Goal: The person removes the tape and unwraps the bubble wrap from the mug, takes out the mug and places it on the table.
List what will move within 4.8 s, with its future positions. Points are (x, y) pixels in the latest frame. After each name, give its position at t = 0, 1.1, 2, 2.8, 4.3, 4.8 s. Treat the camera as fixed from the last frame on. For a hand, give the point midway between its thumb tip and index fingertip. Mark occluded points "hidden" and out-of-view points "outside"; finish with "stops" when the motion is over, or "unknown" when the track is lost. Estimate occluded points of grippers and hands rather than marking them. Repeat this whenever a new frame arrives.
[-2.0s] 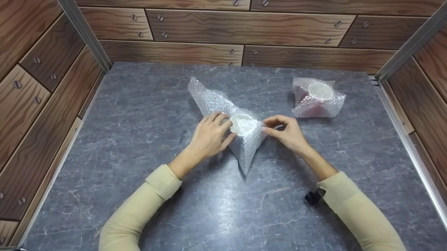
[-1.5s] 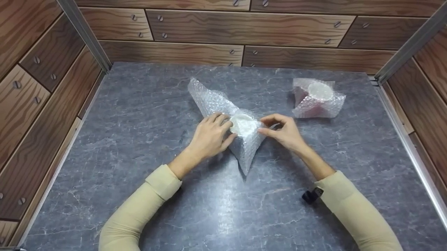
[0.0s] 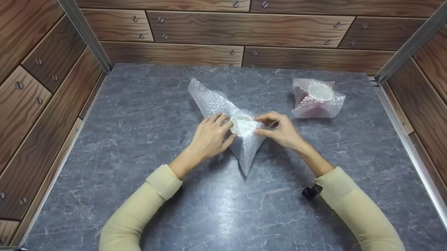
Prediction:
right hand: (260, 130) (262, 131) (263, 133) (269, 136) (282, 147) (287, 153)

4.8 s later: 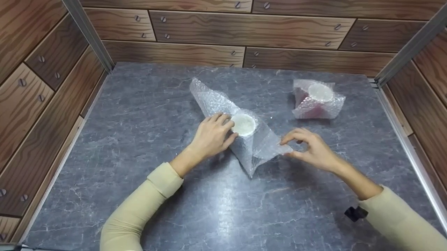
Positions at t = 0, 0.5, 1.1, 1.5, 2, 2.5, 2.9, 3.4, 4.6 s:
right hand: (287, 152) (291, 159) (289, 163) (289, 168) (287, 171) (286, 172) (286, 172) (288, 162) (272, 138)

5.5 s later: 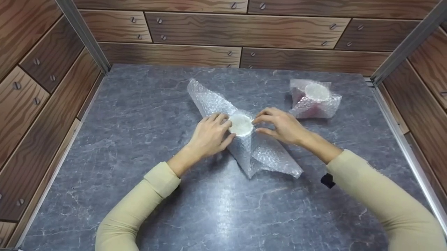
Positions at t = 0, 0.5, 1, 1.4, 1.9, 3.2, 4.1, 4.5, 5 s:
left hand: (238, 134) (242, 130) (246, 125) (247, 122) (246, 119) (244, 118) (236, 120) (231, 124) (224, 126)

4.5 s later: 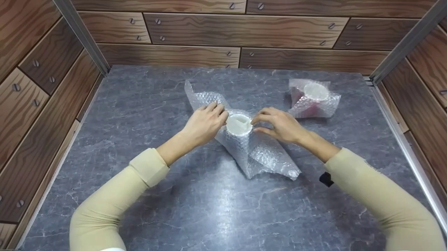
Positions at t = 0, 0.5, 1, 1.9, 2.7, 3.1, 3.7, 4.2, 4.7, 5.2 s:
left hand: (230, 124) (223, 126) (217, 133) (202, 148) (195, 162) (197, 169) stops

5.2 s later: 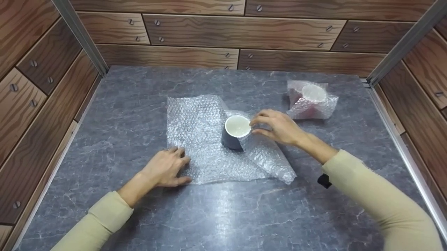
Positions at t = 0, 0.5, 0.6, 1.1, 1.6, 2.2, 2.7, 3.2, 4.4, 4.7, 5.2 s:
left hand: (196, 173) (210, 162) (214, 158) (225, 144) (232, 139) stops
right hand: (257, 134) (258, 134) (258, 134) (258, 134) (256, 136) (251, 143) (246, 146) (245, 146) (255, 135) (258, 132) (261, 131)

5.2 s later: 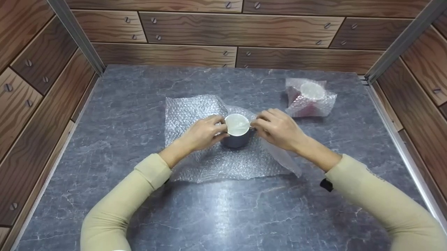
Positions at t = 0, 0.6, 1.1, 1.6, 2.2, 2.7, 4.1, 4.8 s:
right hand: (260, 130) (268, 126) (275, 124) (283, 120) (290, 120) (291, 125) (283, 125) (259, 128)

